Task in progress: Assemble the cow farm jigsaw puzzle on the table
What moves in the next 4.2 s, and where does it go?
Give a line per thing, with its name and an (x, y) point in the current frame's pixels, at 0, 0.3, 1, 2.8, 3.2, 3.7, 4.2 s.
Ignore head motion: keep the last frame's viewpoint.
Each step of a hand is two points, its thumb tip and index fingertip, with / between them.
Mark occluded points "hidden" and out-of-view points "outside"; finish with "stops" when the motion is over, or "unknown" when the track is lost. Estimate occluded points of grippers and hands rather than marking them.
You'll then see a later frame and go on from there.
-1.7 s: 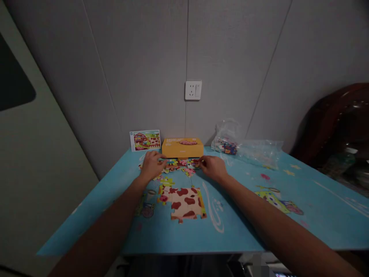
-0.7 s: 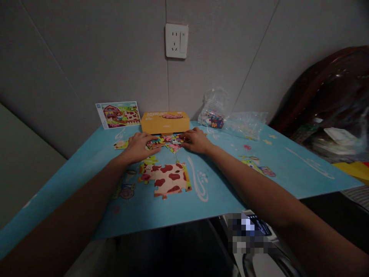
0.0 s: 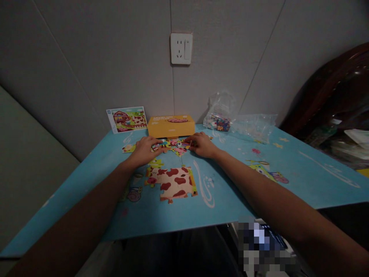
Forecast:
red barn puzzle piece: hidden (190, 142) (175, 146) (201, 140) (201, 141) hidden hidden
left hand: (165, 149)/(162, 143) (165, 148)/(162, 143) (171, 148)/(172, 137) (143, 137)/(143, 137) (149, 142)/(148, 142) (142, 139)/(143, 138) (163, 152)/(160, 140)
right hand: (190, 147)/(186, 141) (191, 148)/(185, 137) (179, 149)/(175, 144) (203, 136)/(204, 140) (201, 137)/(203, 138) (187, 148)/(182, 143) (190, 147)/(186, 143)

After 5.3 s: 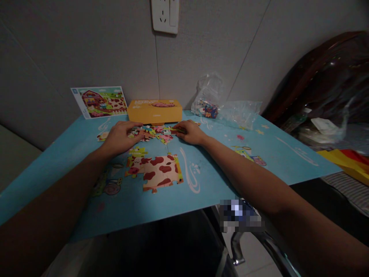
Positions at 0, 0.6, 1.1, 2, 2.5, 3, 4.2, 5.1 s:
left hand: (144, 133)/(143, 126) (146, 137)/(145, 132) (145, 137)/(145, 132) (143, 134)/(141, 127) (93, 123)/(97, 125) (106, 132)/(109, 130) (135, 140)/(138, 130) (139, 142)/(138, 128)
right hand: (178, 135)/(174, 129) (177, 135)/(173, 130) (174, 133)/(172, 128) (174, 135)/(171, 128) (174, 134)/(171, 130) (176, 133)/(173, 130) (169, 136)/(168, 133) (169, 137)/(167, 133)

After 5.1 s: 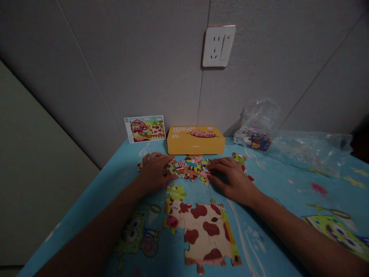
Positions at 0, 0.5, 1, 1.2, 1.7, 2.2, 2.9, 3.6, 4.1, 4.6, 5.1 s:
brown puzzle piece with white fence and green edge: hidden (170, 168) (164, 161) (162, 157) (197, 190) (199, 194) (204, 211) (209, 221) outside outside outside
left hand: (175, 176)/(175, 159) (170, 175)/(174, 157) (167, 167)/(168, 148) (167, 162)/(164, 143) (198, 196)/(208, 175) (191, 187)/(202, 181) (194, 200)/(194, 202) (199, 216)/(197, 212) (194, 253)/(222, 254) (202, 258)/(230, 275) (202, 265)/outside
right hand: (210, 176)/(207, 170) (211, 176)/(207, 170) (210, 176)/(207, 170) (211, 176)/(207, 170) (201, 184)/(198, 180) (203, 186)/(201, 179) (205, 199)/(199, 188) (214, 213)/(218, 217) (241, 265)/(255, 271) (242, 272)/outside (241, 275)/outside

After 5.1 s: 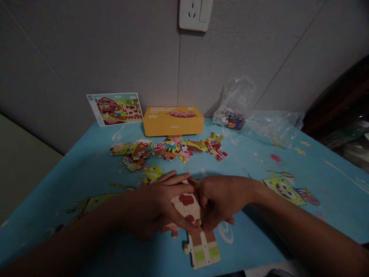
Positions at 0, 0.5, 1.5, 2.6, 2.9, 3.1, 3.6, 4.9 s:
brown puzzle piece with white fence and green edge: (204, 246) (204, 246) (205, 245) (203, 239) stops
light green puzzle piece: (196, 145) (196, 145) (196, 145) (196, 145) (196, 145) (196, 145) (196, 145) (213, 129)
multicolored puzzle piece: (215, 139) (215, 139) (215, 139) (215, 140) (215, 140) (222, 135) (220, 138) hidden
left hand: (175, 230)/(199, 234) (172, 228)/(193, 239) (173, 225)/(199, 237) (167, 172)/(179, 172) (163, 165)/(173, 165) (164, 164)/(173, 165) (162, 164)/(171, 165) (162, 165)/(170, 166)
right hand: (208, 231)/(218, 231) (212, 233)/(221, 228) (212, 233)/(219, 229) (206, 148)/(209, 138) (211, 143)/(210, 138) (226, 130)/(223, 132) (225, 134)/(225, 136) (212, 133)/(213, 140)

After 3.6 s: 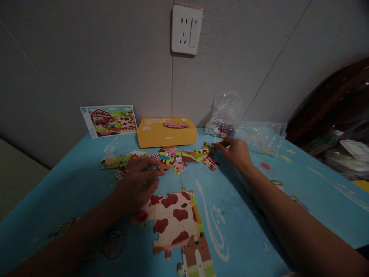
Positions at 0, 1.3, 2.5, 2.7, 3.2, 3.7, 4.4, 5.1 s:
light green puzzle piece: (197, 155) (204, 142) (174, 180) (173, 180) (171, 181) (171, 189) stops
left hand: (156, 177)/(165, 177) (155, 177)/(164, 179) (150, 198)/(155, 187) (139, 219)/(155, 183) (143, 211)/(161, 192) (148, 212)/(162, 184) (147, 211)/(163, 196) (146, 211)/(161, 197)
right hand: (217, 144)/(218, 146) (205, 144)/(206, 151) (178, 180)/(181, 176) (180, 180)/(179, 176) (178, 182)/(178, 178) (179, 187)/(178, 186) (181, 187)/(181, 188) (180, 187)/(180, 189)

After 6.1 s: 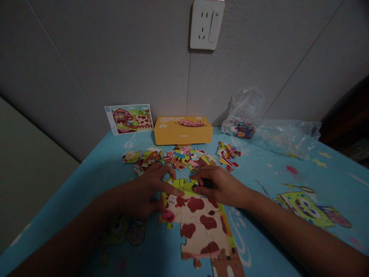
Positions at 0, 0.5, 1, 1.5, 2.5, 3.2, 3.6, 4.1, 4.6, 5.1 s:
left hand: (163, 206)/(183, 198) (169, 210)/(186, 204) (172, 205)/(181, 207) (176, 212)/(186, 212) (172, 216)/(170, 218) (170, 218)/(172, 218) (168, 220)/(171, 223) (169, 215)/(168, 217) (169, 207)/(169, 212) (168, 204)/(169, 209)
right hand: (194, 190)/(192, 186) (194, 189)/(191, 185) (193, 189)/(188, 183) (193, 195)/(191, 195) (205, 215)/(207, 216) (212, 218)/(218, 217) (216, 223)/(217, 228) (214, 219)/(219, 222) (209, 211)/(213, 213) (207, 200)/(208, 204)

